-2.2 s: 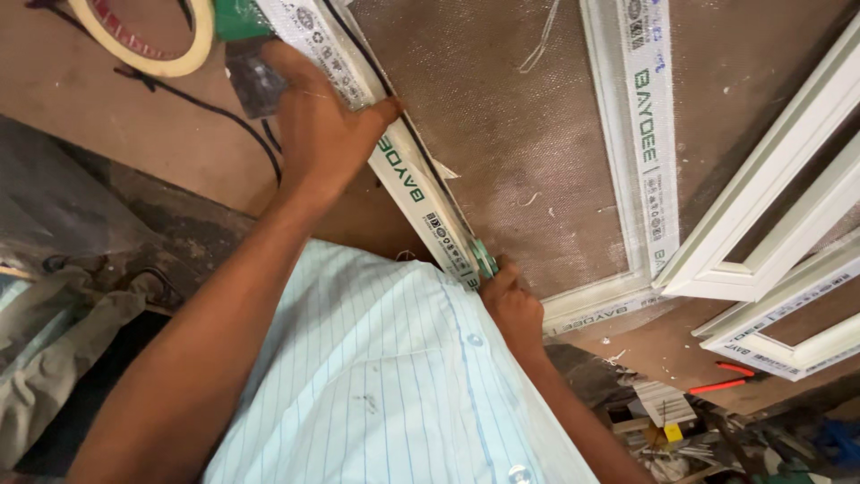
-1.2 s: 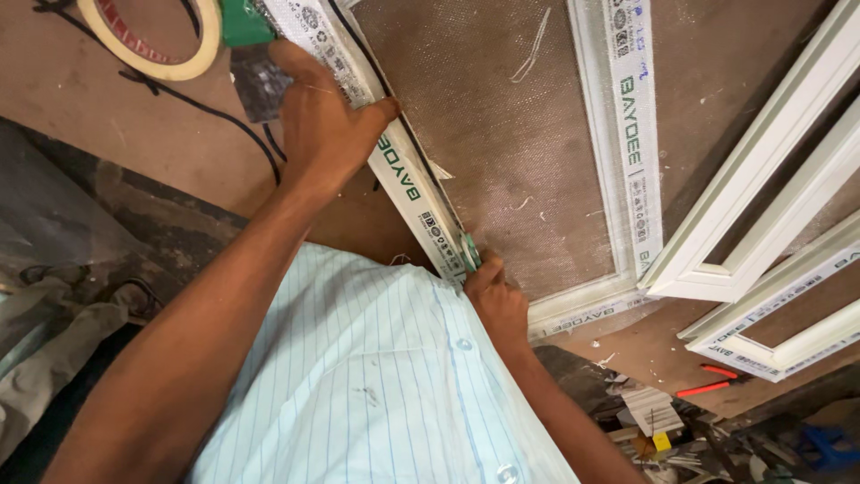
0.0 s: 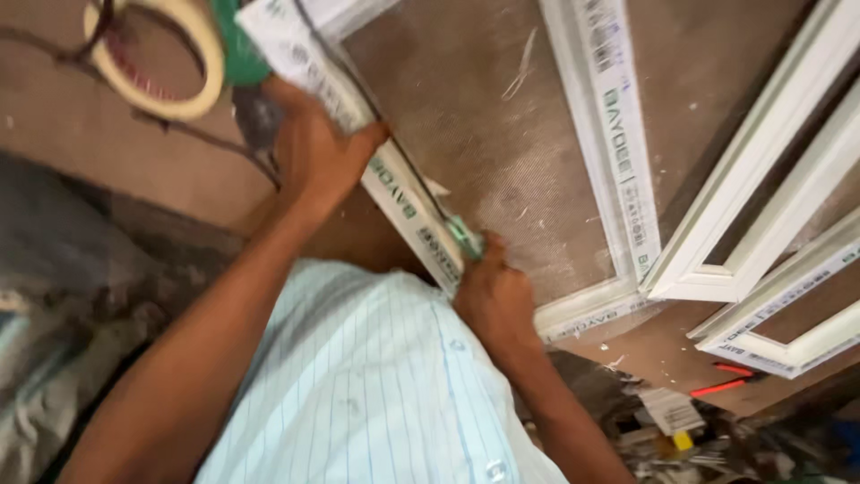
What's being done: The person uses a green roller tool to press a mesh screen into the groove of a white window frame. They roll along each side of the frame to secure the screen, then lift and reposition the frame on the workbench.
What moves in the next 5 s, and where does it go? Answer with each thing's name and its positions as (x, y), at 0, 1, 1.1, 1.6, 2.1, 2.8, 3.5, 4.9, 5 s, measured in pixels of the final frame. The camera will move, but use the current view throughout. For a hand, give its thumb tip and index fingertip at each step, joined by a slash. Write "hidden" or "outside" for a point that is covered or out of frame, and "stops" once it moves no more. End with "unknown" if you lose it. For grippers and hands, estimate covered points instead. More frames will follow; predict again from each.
green roller tool: (469, 242) (458, 241) (454, 241) (432, 205) (426, 194) stops
large white window frame with BAYDEE tape: (478, 145) (485, 148) (483, 158) (489, 180) (493, 168) (502, 177) (500, 170) (498, 155) (497, 154)
translucent mesh screen sheet: (571, 134) (571, 134) (571, 134) (571, 134) (571, 134) (571, 134) (645, 144) (630, 103) (628, 101)
black rubber spline cord: (343, 74) (341, 72) (332, 63) (318, 49) outside outside outside outside outside
left hand: (381, 130)/(304, 95) (382, 130)/(304, 99) (382, 129)/(303, 99) (385, 125)/(309, 105) (343, 141)/(279, 91) (58, 54)/(73, 48) (357, 63)/(364, 60) (327, 50)/outside (328, 47)/outside
right hand: (469, 265)/(490, 242) (460, 262)/(480, 235) (451, 254)/(473, 229) (432, 224)/(460, 201) (429, 218)/(446, 193) (426, 213)/(453, 191) (426, 212)/(449, 195) (426, 208)/(454, 188) (425, 210)/(456, 187)

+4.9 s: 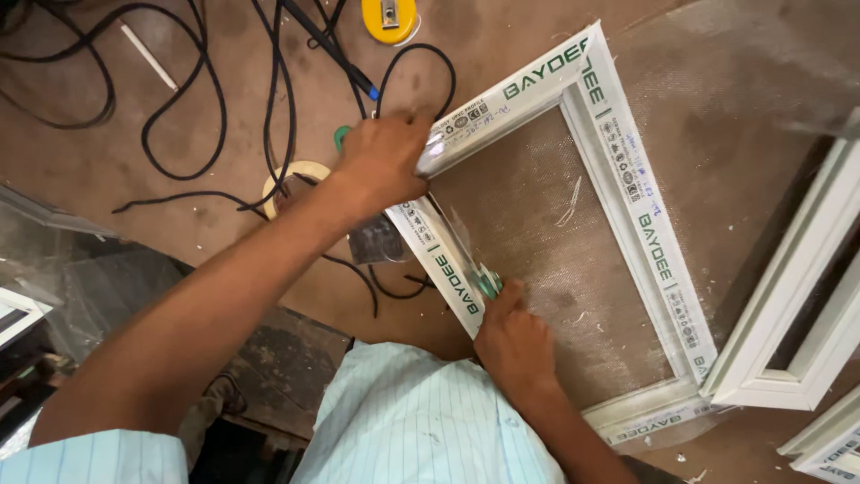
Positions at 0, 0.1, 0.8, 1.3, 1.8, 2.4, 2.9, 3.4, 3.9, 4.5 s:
green roller tool: (489, 286) (489, 285) (486, 288) (465, 249) (462, 242) (467, 252) (446, 214) (451, 213) (448, 212) (431, 201)
large white window frame with BAYDEE tape: (551, 258) (549, 257) (544, 250) (546, 247) (544, 239) (543, 240) (547, 241) (539, 249) (537, 249) (547, 256)
translucent mesh screen sheet: (658, 229) (656, 227) (645, 225) (633, 209) (623, 196) (612, 195) (615, 197) (614, 200) (608, 204) (637, 222)
black rubber spline cord: (446, 94) (446, 93) (449, 90) (449, 85) (453, 72) (454, 64) (457, 61) (443, 53) (438, 55) (446, 66)
left hand: (418, 185)/(421, 115) (419, 183)/(423, 114) (416, 175)/(419, 128) (413, 171)/(424, 115) (415, 183)/(423, 116) (418, 172)/(426, 123) (421, 177)/(432, 120) (407, 181)/(405, 144) (397, 176)/(397, 157) (396, 176)/(395, 159)
right hand: (489, 301)/(512, 284) (487, 303)/(514, 284) (484, 303)/(510, 289) (461, 264)/(489, 252) (463, 261)/(478, 232) (470, 273)/(486, 239) (446, 237)/(468, 211) (456, 241)/(482, 209) (452, 243)/(470, 211) (440, 240)/(454, 210)

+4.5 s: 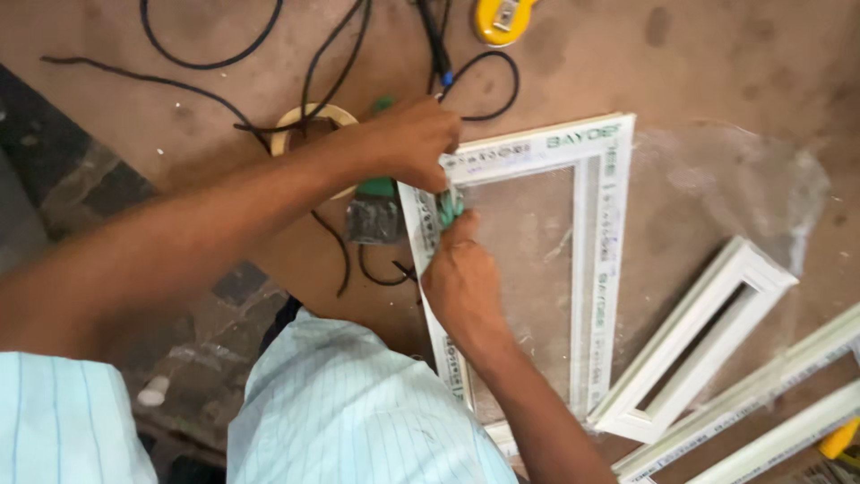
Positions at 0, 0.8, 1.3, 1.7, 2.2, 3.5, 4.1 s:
green roller tool: (451, 212) (452, 228) (464, 256) (452, 222) (452, 200) (451, 191) (464, 200)
large white window frame with BAYDEE tape: (524, 289) (528, 313) (514, 314) (512, 303) (508, 284) (505, 290) (507, 300)
translucent mesh screen sheet: (618, 285) (625, 314) (611, 314) (607, 299) (596, 283) (605, 287) (606, 295)
black rubber spline cord: (511, 100) (494, 115) (485, 109) (487, 105) (485, 106) (486, 99) (493, 96)
left hand: (428, 178)/(429, 161) (432, 196)/(435, 167) (428, 187)/(420, 170) (429, 188)/(421, 172) (425, 179)/(422, 163) (427, 166)/(425, 151) (433, 171)/(431, 138)
right hand: (449, 251)/(471, 227) (453, 278)/(482, 232) (464, 284)/(490, 259) (448, 265)/(483, 221) (451, 248)/(485, 204) (456, 237)/(491, 191) (455, 236)/(491, 198)

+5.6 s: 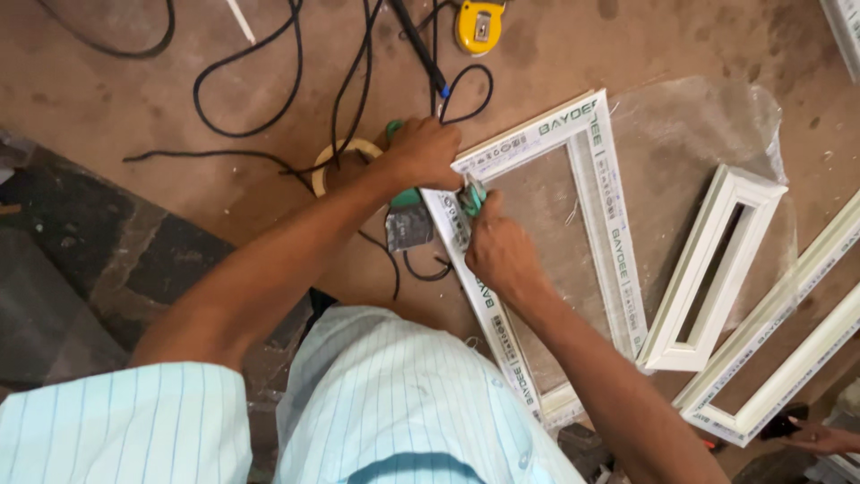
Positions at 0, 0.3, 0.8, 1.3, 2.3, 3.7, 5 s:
green roller tool: (474, 202) (472, 201) (469, 228) (541, 293) (483, 229) (651, 405) (641, 410)
large white window frame with BAYDEE tape: (544, 266) (539, 269) (543, 267) (542, 269) (538, 271) (525, 265) (517, 272)
translucent mesh screen sheet: (629, 239) (627, 244) (639, 252) (636, 259) (638, 249) (613, 259) (603, 253)
black rubber spline cord: (486, 102) (485, 108) (481, 122) (477, 131) (485, 123) (482, 143) (601, 175)
left hand: (452, 184)/(447, 155) (456, 179)/(449, 147) (460, 199)/(437, 173) (452, 206)/(431, 185) (455, 208)/(444, 182) (454, 207)/(428, 183) (581, 194)/(597, 152)
right hand: (484, 236)/(498, 204) (484, 232)/(506, 187) (472, 251)/(491, 226) (526, 296)/(547, 282) (487, 249)/(504, 223) (649, 392)/(661, 394) (628, 397)/(647, 405)

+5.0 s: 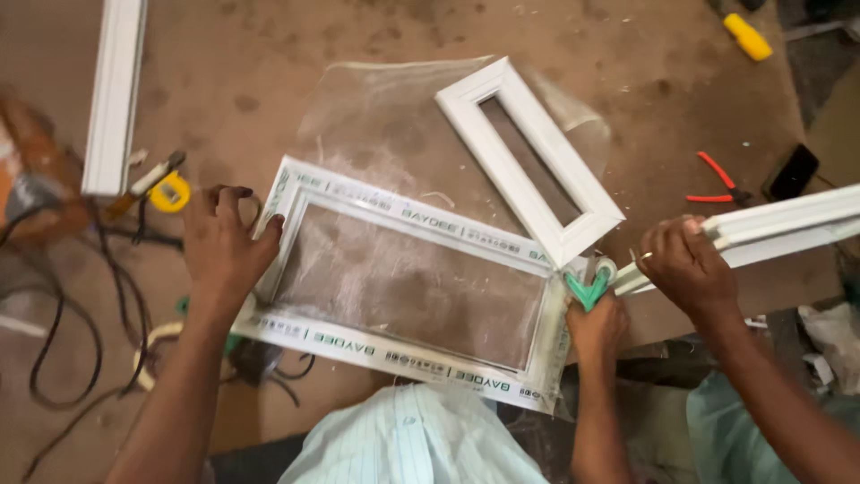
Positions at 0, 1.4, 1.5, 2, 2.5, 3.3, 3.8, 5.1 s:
green roller tool: (589, 296) (521, 27) stops
large white window frame with BAYDEE tape: (410, 286) (404, 288) (407, 286) (407, 286) (407, 286) (407, 286) (402, 276) (409, 240)
small plain white window frame: (529, 161) (515, 135) (514, 134) (468, 135) (393, 88) (399, 99) (353, 84) (353, 84)
translucent mesh screen sheet: (437, 215) (428, 190) (428, 193) (418, 200) (412, 193) (418, 192) (418, 189) (399, 159)
black rubber spline cord: (253, 204) (213, 164) (213, 164) (213, 164) (213, 164) (218, 196) (217, 189) (215, 215)
left hand: (274, 223)/(243, 194) (313, 142)/(286, 112) (333, 144)/(319, 121) (366, 107)/(350, 102) (340, 67)/(334, 68) (217, 177)/(208, 166) (280, 237)/(247, 230) (269, 265)/(249, 287)
right hand: (569, 296)/(593, 287) (474, 174)/(497, 135) (478, 174)/(498, 134) (465, 209)/(459, 173) (403, 172)/(397, 135) (416, 175)/(417, 140) (528, 224)/(551, 201) (541, 155)/(553, 152)

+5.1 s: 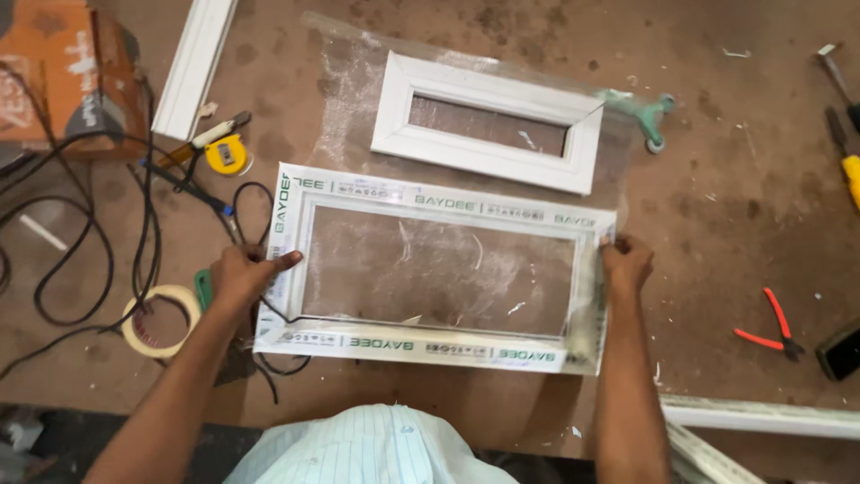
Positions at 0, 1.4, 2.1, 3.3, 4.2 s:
large white window frame with BAYDEE tape: (438, 269) (472, 272) (483, 263) (466, 294) (494, 278)
translucent mesh screen sheet: (460, 188) (468, 193) (474, 185) (461, 209) (480, 198)
black rubber spline cord: (266, 199) (279, 257) (284, 287) stops
left hand: (298, 259)/(271, 270) (330, 307)/(321, 314) (281, 299)/(254, 261) (311, 235)/(279, 205) (317, 212)/(305, 212)
right hand: (603, 239)/(616, 239) (477, 350)/(519, 340) (513, 358)/(552, 345) (630, 193)/(632, 178) (616, 181)/(619, 168)

